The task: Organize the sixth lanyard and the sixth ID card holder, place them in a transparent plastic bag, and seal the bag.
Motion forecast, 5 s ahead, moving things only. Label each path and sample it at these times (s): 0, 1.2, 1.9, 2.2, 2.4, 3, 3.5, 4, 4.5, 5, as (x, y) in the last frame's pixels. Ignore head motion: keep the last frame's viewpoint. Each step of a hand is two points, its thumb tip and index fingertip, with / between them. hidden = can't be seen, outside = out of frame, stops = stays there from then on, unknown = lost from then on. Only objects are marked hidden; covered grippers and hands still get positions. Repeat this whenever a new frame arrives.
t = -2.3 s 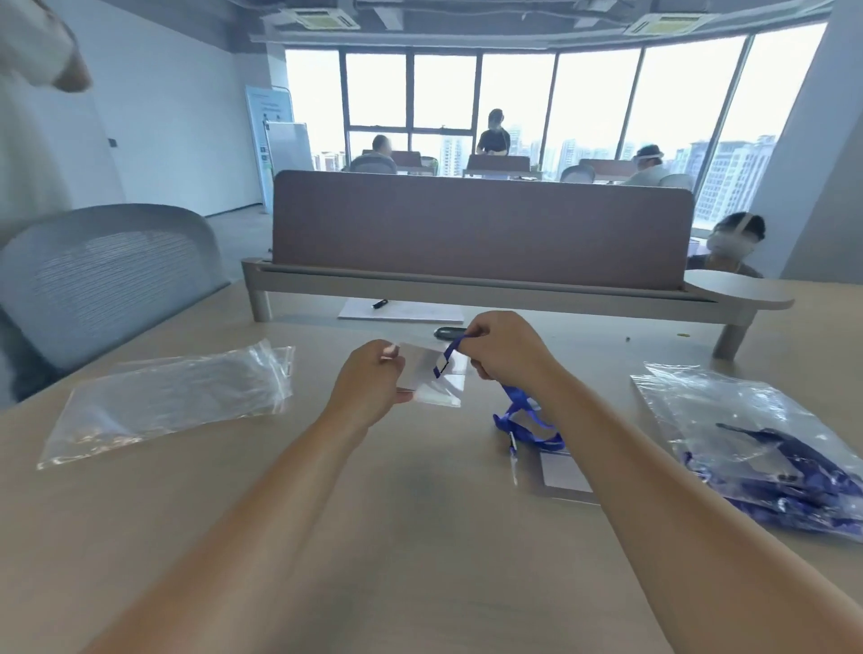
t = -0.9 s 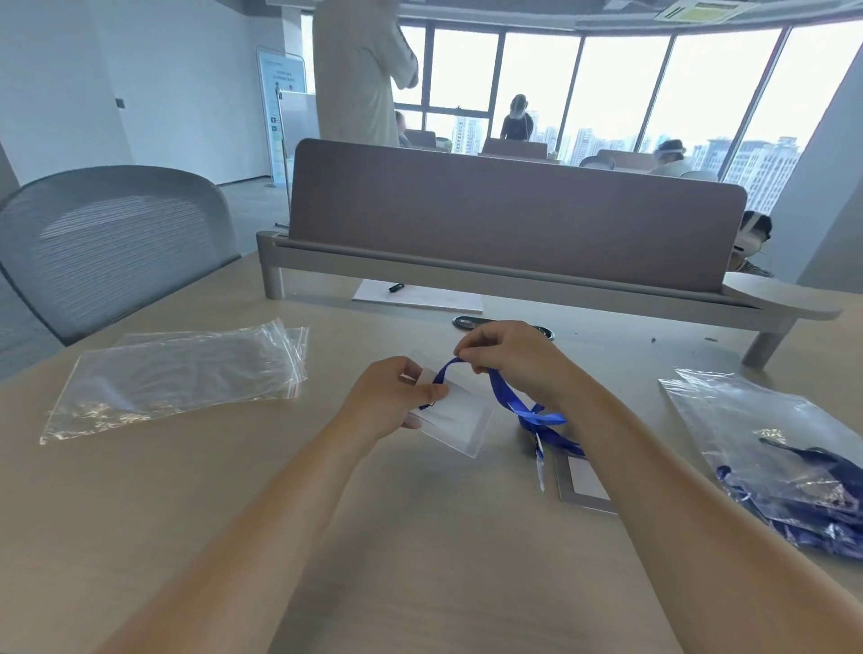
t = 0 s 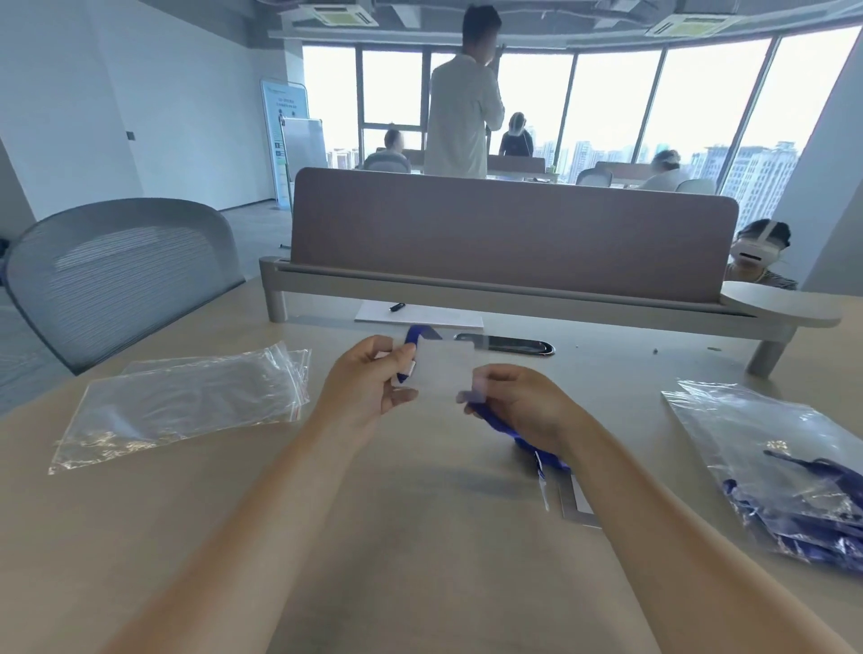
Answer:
clear ID card holder: (444, 368) (463, 387) (428, 374) (437, 407) (438, 423) (387, 458) (343, 421) (349, 421) (367, 466) (379, 453)
blue lanyard: (479, 405) (441, 371) (410, 375) (425, 399) (428, 401) (362, 429) (325, 397) (334, 396) (348, 436) (365, 429)
transparent zip bag: (182, 405) (182, 405) (182, 405) (182, 405) (182, 405) (182, 405) (182, 405) (188, 408) (186, 466) (194, 461)
left hand: (414, 348)/(407, 355) (426, 368)/(428, 373) (395, 365)/(388, 382) (421, 370)/(414, 378) (419, 377)/(416, 382) (354, 435)/(346, 402) (281, 385)/(288, 374) (284, 410)/(293, 406) (270, 469)/(280, 470) (306, 457)/(334, 447)
right hand: (472, 391)/(462, 392) (474, 354)/(466, 352) (437, 395)/(430, 401) (431, 387)/(433, 385) (423, 395)/(426, 366) (358, 415)/(359, 402) (323, 387)/(334, 382) (335, 384)/(347, 383) (348, 423)/(364, 418) (367, 408)/(382, 404)

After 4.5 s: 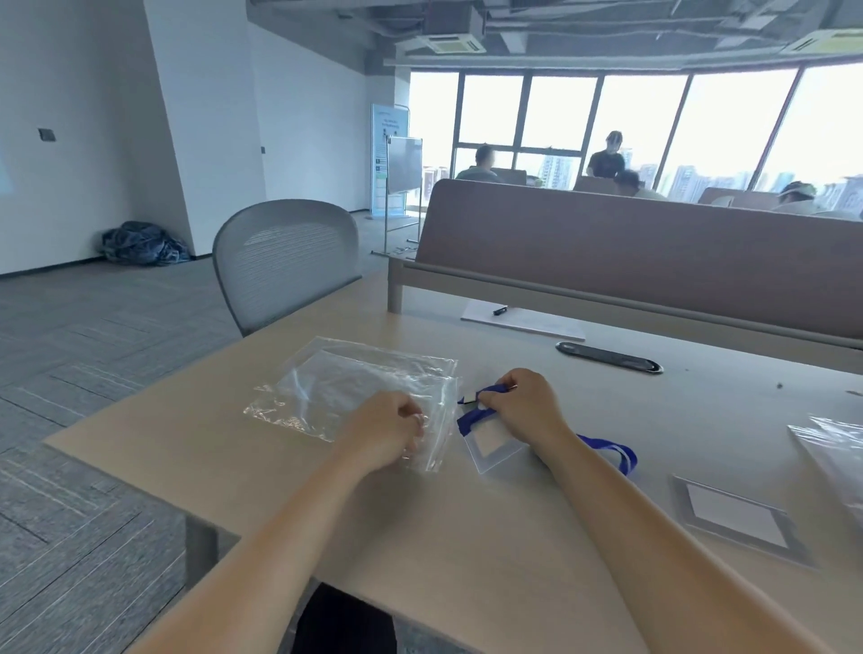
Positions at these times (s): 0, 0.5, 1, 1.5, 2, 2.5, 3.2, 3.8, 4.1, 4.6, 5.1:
clear ID card holder: (492, 437) (500, 430) (482, 425) (487, 414) (474, 423) (471, 423) (447, 439) (438, 438) (452, 403) (473, 419) hidden
blue lanyard: (477, 409) (488, 406) (471, 403) (481, 398) (479, 397) (481, 397) (462, 428) (451, 430) (458, 401) (480, 416) hidden
transparent zip bag: (355, 407) (358, 406) (362, 406) (382, 407) (384, 409) (407, 398) (419, 402) (436, 408) (459, 393) (465, 401) (445, 403)
left hand: (415, 423)/(422, 425) (441, 420)/(462, 417) (431, 406)/(447, 406) (453, 408)/(458, 411) (456, 409)/(456, 389) (454, 395)/(468, 374) (448, 399)/(458, 386) (395, 419)/(403, 422) (429, 406)/(414, 376) (414, 399)/(414, 404) (426, 398)/(425, 397)
right hand: (479, 397)/(492, 395) (493, 389)/(505, 387) (477, 390)/(490, 392) (490, 387)/(496, 393) (467, 402)/(486, 399) (472, 395)/(479, 406) (496, 395)/(484, 389) (498, 415)/(495, 412) (541, 396)/(519, 378) (533, 416)/(536, 417) (456, 406)/(458, 405)

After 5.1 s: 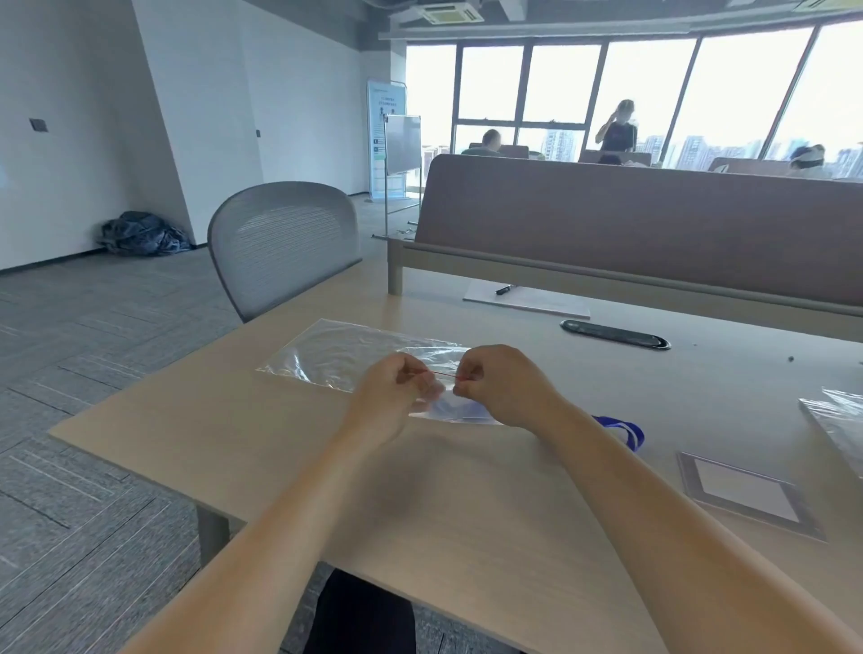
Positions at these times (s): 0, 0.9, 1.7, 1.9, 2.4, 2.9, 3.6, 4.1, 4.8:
blue lanyard: hidden hidden hidden hidden hidden hidden (463, 377) (466, 395) (474, 390)
left hand: (428, 380)/(426, 379) (426, 389)/(430, 394) (424, 395)/(426, 393) (416, 391)/(423, 391) (427, 395)/(431, 397) (446, 395)/(446, 393) (456, 391)/(457, 392) (442, 392)/(444, 391) (458, 388)/(461, 396)
right hand: (458, 387)/(460, 386) (437, 389)/(437, 392) (443, 390)/(442, 395) (448, 391)/(451, 395) (453, 394)/(456, 397) (458, 395)/(460, 398) (469, 394)/(470, 402) (488, 396)/(489, 401) (499, 397)/(505, 404)

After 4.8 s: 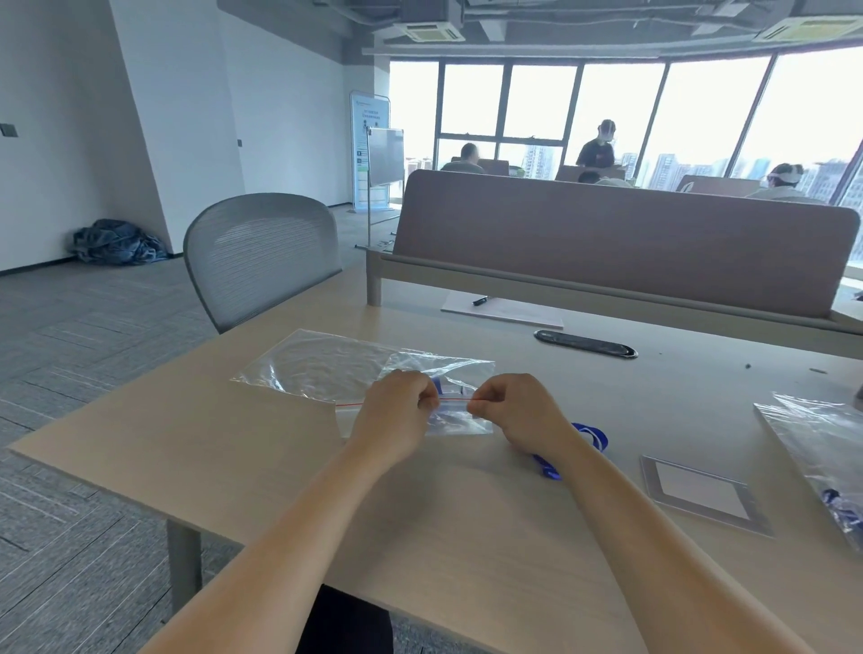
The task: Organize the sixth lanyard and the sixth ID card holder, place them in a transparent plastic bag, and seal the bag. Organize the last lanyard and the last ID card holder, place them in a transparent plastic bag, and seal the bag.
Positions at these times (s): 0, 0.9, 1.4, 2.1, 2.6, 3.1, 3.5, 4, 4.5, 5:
clear ID card holder: hidden (451, 410) (436, 411) (503, 366) (793, 437) outside outside outside stops
blue lanyard: (445, 398) (457, 403) (443, 406) (505, 348) (795, 405) outside outside outside stops
transparent zip bag: (429, 396) (451, 396) (439, 395) (517, 299) (830, 339) outside outside outside stops
left hand: (430, 396)/(432, 404) (433, 382)/(427, 370) (377, 382)/(374, 384) (455, 219)/(457, 229) (730, 208)/(728, 222) outside outside/(835, 336) outside (706, 358)/(719, 370) (659, 444)/(674, 454)
right hand: (469, 404)/(475, 411) (499, 379)/(501, 385) (523, 370)/(524, 379) (608, 232)/(604, 239) outside outside outside outside (746, 384)/(743, 372) (683, 489)/(700, 454)

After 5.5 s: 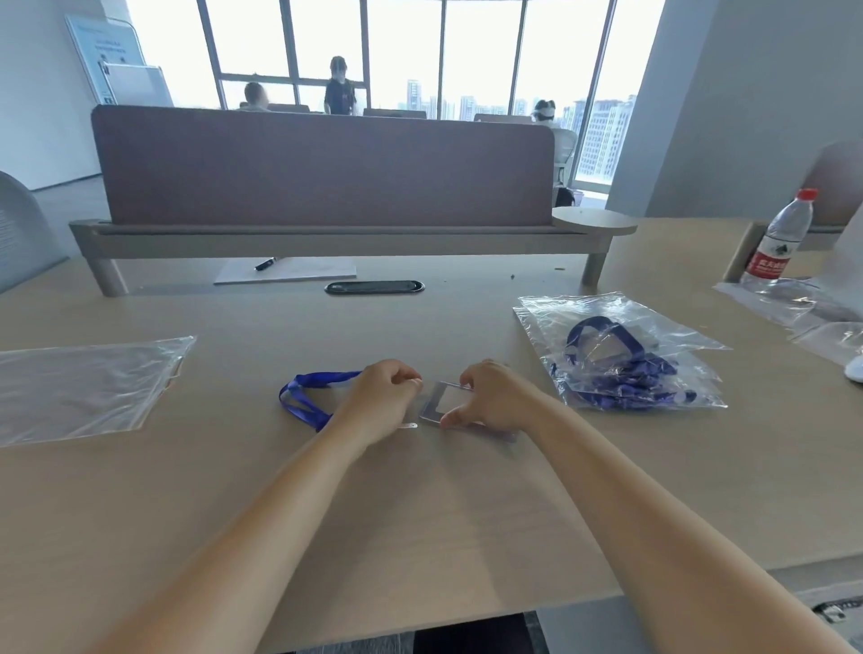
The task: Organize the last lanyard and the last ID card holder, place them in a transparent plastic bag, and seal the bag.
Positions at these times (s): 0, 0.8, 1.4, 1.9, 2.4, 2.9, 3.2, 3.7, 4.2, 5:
clear ID card holder: (458, 407) (359, 358) (319, 345) (346, 363) (349, 381) (290, 298) (286, 311) (332, 429) (281, 367) (297, 393)
blue lanyard: (314, 398) (314, 398) (338, 403) (325, 404) (314, 418) (274, 361) (287, 374) (318, 394) (289, 368) (264, 391)
left hand: (415, 376)/(424, 378) (326, 338)/(334, 361) (274, 357)/(281, 372) (296, 344)/(293, 372) (304, 352)/(283, 382) (244, 286)/(255, 303) (220, 299)/(223, 311) (280, 376)/(272, 391) (215, 333)/(219, 358) (244, 359)/(241, 368)
right hand: (437, 417)/(468, 391) (396, 338)/(391, 324) (371, 428)/(372, 432) (333, 328)/(332, 323) (320, 326)/(324, 301) (248, 386)/(281, 366) (278, 398)/(274, 403) (341, 345)/(335, 334) (275, 363)/(277, 344) (297, 372)/(295, 372)

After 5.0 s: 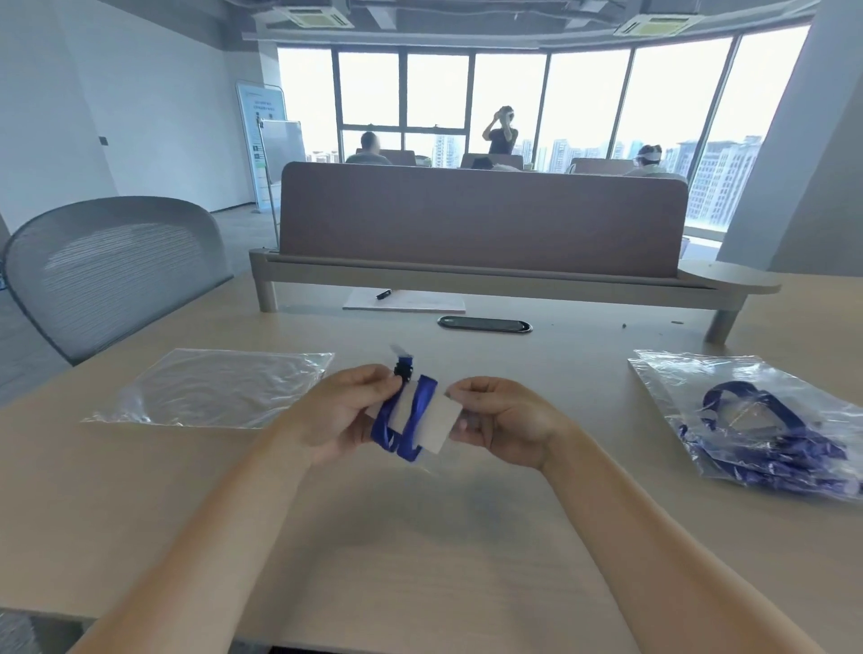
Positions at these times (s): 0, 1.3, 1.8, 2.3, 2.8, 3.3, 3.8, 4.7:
clear ID card holder: (429, 418) (364, 418) (378, 419) (488, 451) (486, 449) (495, 451) (488, 434) (475, 427)
blue lanyard: (405, 413) (342, 394) (363, 396) (473, 424) (471, 421) (479, 425) (475, 412) (474, 411)
transparent zip bag: (218, 388) (218, 388) (254, 390) (345, 418) (345, 416) (354, 413) (344, 424) (371, 426)
left hand: (403, 382)/(399, 390) (316, 367)/(321, 366) (326, 399)/(332, 395) (423, 441)/(424, 430) (427, 437)/(424, 436) (431, 442)/(427, 448) (423, 425)/(425, 428) (452, 407)/(455, 412)
right hand: (445, 400)/(444, 400) (355, 367)/(358, 375) (378, 375)/(385, 382) (491, 406)/(499, 415) (490, 403)/(501, 411) (495, 407)/(505, 412) (496, 401)/(504, 408) (480, 408)/(487, 418)

